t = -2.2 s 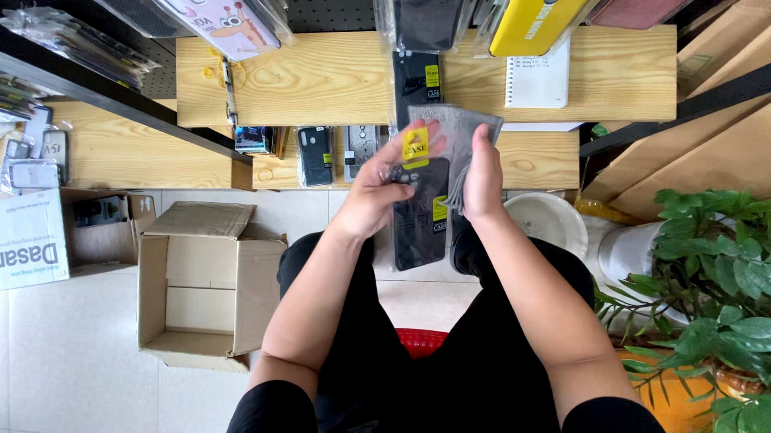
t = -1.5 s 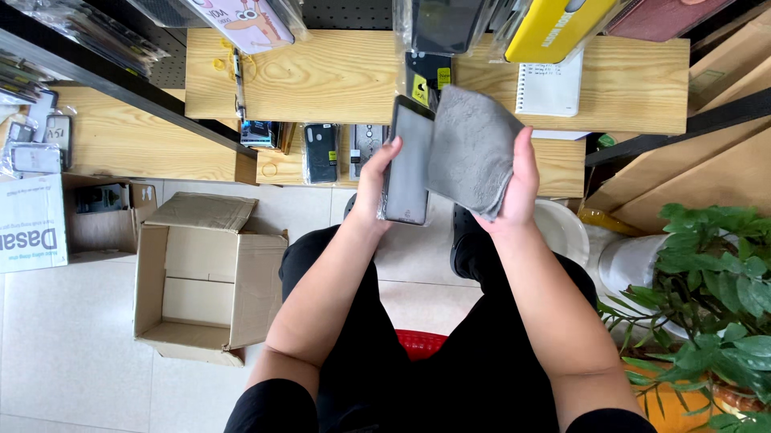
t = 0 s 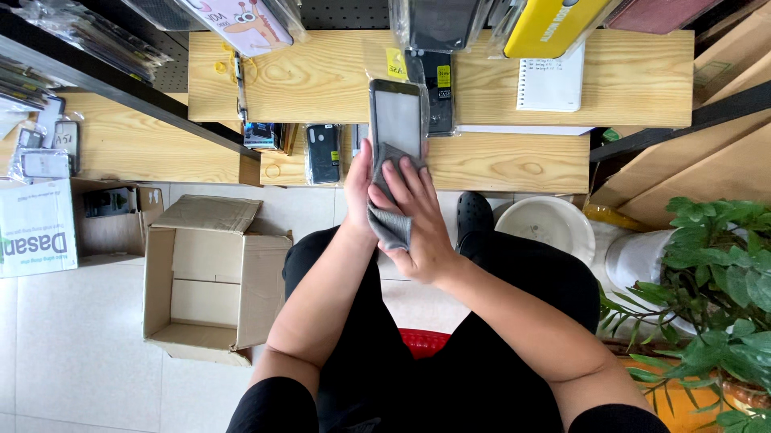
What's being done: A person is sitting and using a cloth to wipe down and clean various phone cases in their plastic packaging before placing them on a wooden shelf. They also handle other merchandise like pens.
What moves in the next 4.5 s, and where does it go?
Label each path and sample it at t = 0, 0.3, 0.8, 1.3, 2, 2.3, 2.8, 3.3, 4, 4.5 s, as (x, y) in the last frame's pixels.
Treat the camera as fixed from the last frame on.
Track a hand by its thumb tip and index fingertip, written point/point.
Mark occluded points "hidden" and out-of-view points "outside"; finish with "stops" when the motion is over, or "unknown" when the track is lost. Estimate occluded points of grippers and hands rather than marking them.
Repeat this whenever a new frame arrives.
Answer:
black phone case in plastic bag with yellow CASE tag: (396, 135) (432, 202) (429, 181) (417, 182) (382, 154) (436, 179) (399, 163) (432, 201) (418, 221) (408, 236)
gray cleaning cloth: (393, 198) (449, 154) (503, 133) (453, 140) (429, 179) (458, 155) (477, 145) (464, 144) (442, 153) (426, 181)
left hand: (378, 153)/(388, 123) (420, 176)/(452, 158) (419, 187)/(428, 126) (411, 162)/(413, 136) (353, 117)/(370, 103) (435, 173)/(442, 127) (393, 155)/(386, 107) (434, 190)/(444, 144) (422, 197)/(435, 168) (424, 200)/(442, 168)
right hand: (385, 245)/(372, 192) (433, 189)/(434, 128) (537, 129)/(512, 116) (440, 165)/(442, 114) (409, 191)/(411, 144) (460, 146)/(436, 124) (491, 127)/(481, 137) (469, 127)/(448, 125) (423, 192)/(406, 151) (402, 217)/(384, 173)

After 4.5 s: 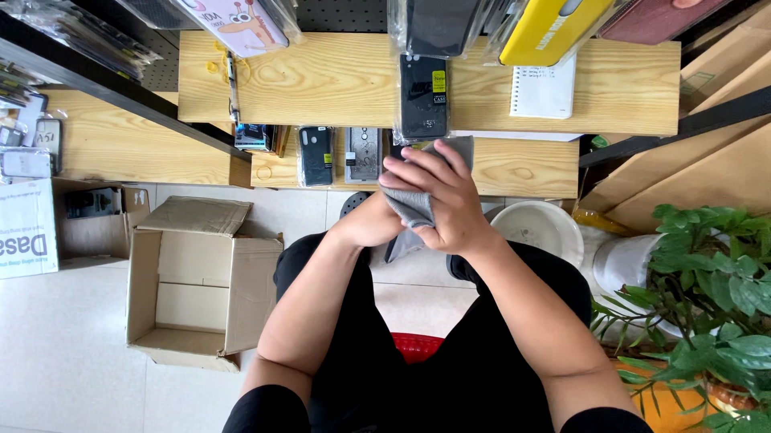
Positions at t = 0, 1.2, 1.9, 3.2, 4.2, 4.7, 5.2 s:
black phone case in plastic bag with yellow CASE tag: (402, 241) (425, 218) (411, 237) (413, 209) (386, 160) (370, 141) (415, 167)
gray cleaning cloth: (422, 186) (449, 146) (427, 173) (438, 167) (450, 171) (459, 154) (457, 156)
left hand: (419, 205)/(437, 173) (428, 203)/(444, 134) (414, 205)/(434, 157) (405, 198)/(414, 122) (380, 135)/(369, 112) (376, 126)/(362, 123) (416, 152)/(409, 147)
right hand: (398, 222)/(380, 178) (442, 161)/(444, 117) (411, 210)/(391, 159) (448, 185)/(432, 137) (414, 165)/(421, 158) (462, 144)/(457, 147) (436, 161)/(428, 140)

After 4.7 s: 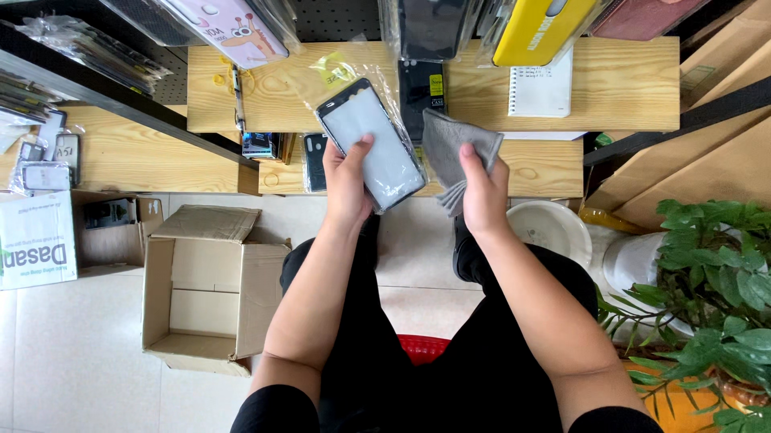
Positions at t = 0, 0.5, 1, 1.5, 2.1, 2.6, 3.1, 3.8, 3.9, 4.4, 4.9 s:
black phone case in plastic bag with yellow CASE tag: (369, 144) (414, 168) (357, 132) (366, 132) (441, 203) (390, 150) (428, 181) (419, 171) (422, 189) (413, 186) (403, 182)
gray cleaning cloth: (457, 154) (453, 156) (429, 185) (387, 191) (461, 143) (447, 167) (478, 142) (425, 169) (440, 153) (428, 182) (463, 150)
left hand: (375, 129)/(361, 127) (415, 153)/(408, 149) (354, 121)/(342, 116) (361, 148)/(373, 119) (437, 182)/(460, 170) (378, 162)/(382, 133) (414, 196)/(423, 139) (376, 167)/(422, 151) (396, 174)/(432, 158) (427, 205)/(440, 190) (399, 165)/(403, 132)
right hand: (459, 144)/(455, 147) (432, 161)/(425, 141) (454, 160)/(434, 166) (376, 229)/(371, 184) (453, 162)/(450, 111) (456, 163)/(452, 139) (476, 167)/(480, 121) (401, 209)/(399, 158) (414, 196)/(416, 145) (409, 214)/(394, 174) (484, 129)/(464, 147)

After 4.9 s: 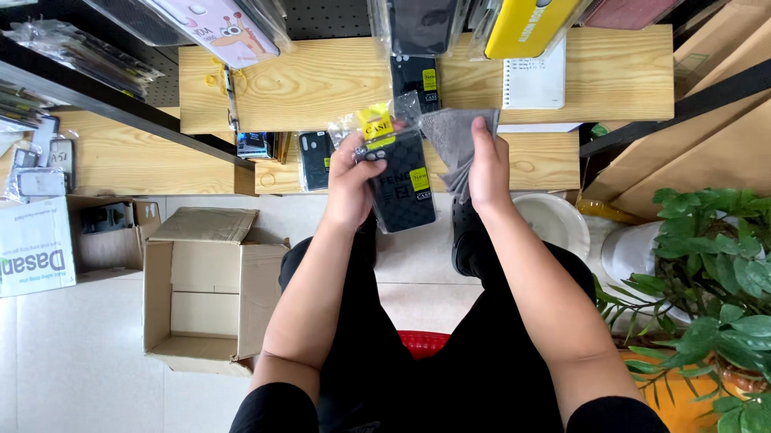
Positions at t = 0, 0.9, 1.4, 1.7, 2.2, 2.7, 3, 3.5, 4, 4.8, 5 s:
black phone case in plastic bag with yellow CASE tag: (398, 178) (371, 139) (374, 122) (423, 143) (374, 123) (386, 126) (375, 125) (373, 124) (397, 128) (436, 191) (434, 181)
gray cleaning cloth: (458, 144) (437, 164) (445, 156) (453, 150) (487, 137) (468, 129) (436, 155) (441, 158) (472, 152) (447, 126) (486, 123)
left hand: (393, 161)/(396, 127) (344, 119)/(347, 104) (367, 128)/(344, 105) (419, 160)/(423, 154) (381, 139)/(378, 120) (398, 139)/(386, 122) (391, 135)/(379, 117) (388, 139)/(381, 124) (397, 138)/(394, 126) (432, 166)/(445, 146) (414, 158)/(447, 147)
right hand: (478, 122)/(458, 141) (427, 157)/(422, 180) (448, 144)/(436, 156) (449, 130)/(432, 145) (522, 110)/(495, 98) (479, 116)/(450, 103) (439, 148)/(424, 145) (443, 142)/(423, 144) (448, 145)/(448, 143) (449, 146)/(440, 102) (519, 100)/(492, 79)

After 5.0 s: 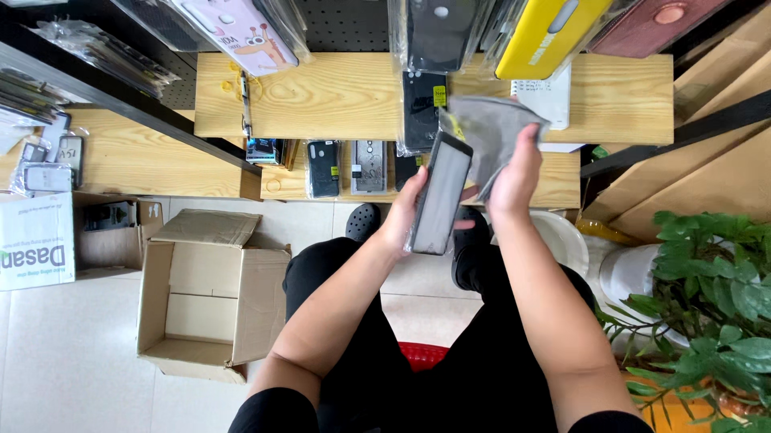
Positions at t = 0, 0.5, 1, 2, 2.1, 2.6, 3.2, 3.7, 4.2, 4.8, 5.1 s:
black phone case in plastic bag with yellow CASE tag: (441, 192) (424, 164) (426, 147) (429, 110) (428, 109) (430, 111) (430, 111) (431, 110) (430, 110) (431, 110) (429, 102)
gray cleaning cloth: (494, 138) (522, 130) (529, 136) (512, 135) (511, 136) (511, 138) (457, 170) (444, 164) (435, 165) (463, 163) (463, 155)
left hand: (423, 169)/(454, 160) (413, 169)/(402, 133) (419, 150)/(409, 133) (433, 160)/(408, 85) (426, 156)/(407, 85) (425, 159)/(412, 89) (429, 157)/(413, 90) (427, 155)/(416, 86) (427, 153)/(416, 83) (432, 153)/(412, 86) (413, 145)/(397, 103)
right hand: (527, 118)/(501, 97) (569, 105)/(544, 98) (564, 98)/(543, 102) (554, 105)/(532, 110) (554, 105)/(531, 110) (557, 104)/(534, 111) (450, 139)/(452, 144) (436, 137)/(441, 129) (432, 146)/(442, 125) (451, 143)/(455, 149) (483, 127)/(472, 133)

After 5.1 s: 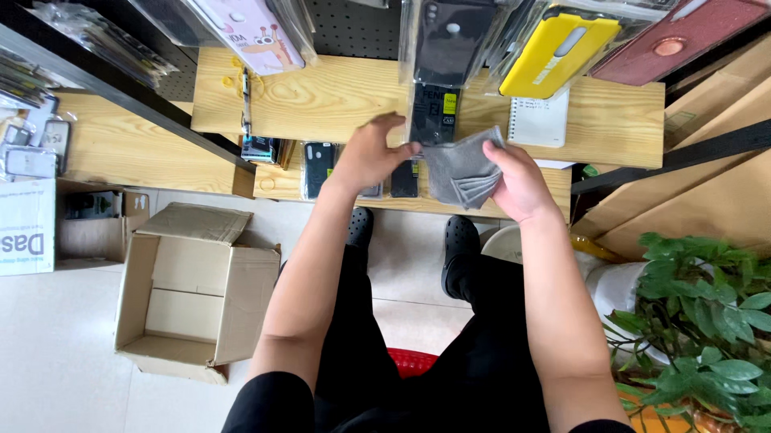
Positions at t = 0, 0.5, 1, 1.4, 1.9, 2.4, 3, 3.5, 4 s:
gray cleaning cloth: (463, 168) (453, 155) (485, 157) (507, 153) (493, 166) (488, 166) (500, 164) (482, 174) (471, 182)
black phone case in clear bag with small white sticker: (405, 178) (405, 178) (405, 178) (405, 178) (397, 149) (402, 171) (430, 220) (364, 330) (410, 158)
left hand: (414, 155)/(400, 113) (420, 141)/(415, 147) (407, 133)/(411, 144) (431, 218)/(417, 215) (416, 194)/(403, 183) (413, 208)/(395, 202) (444, 237)/(428, 225) (416, 220)/(407, 201) (418, 182)/(412, 151)
right hand: (484, 142)/(473, 147) (487, 137)/(478, 137) (535, 129)/(509, 138) (549, 121)/(533, 123) (527, 135)/(517, 156) (521, 137)/(508, 163) (524, 127)/(519, 156) (494, 138)/(494, 166) (487, 145)/(482, 165)

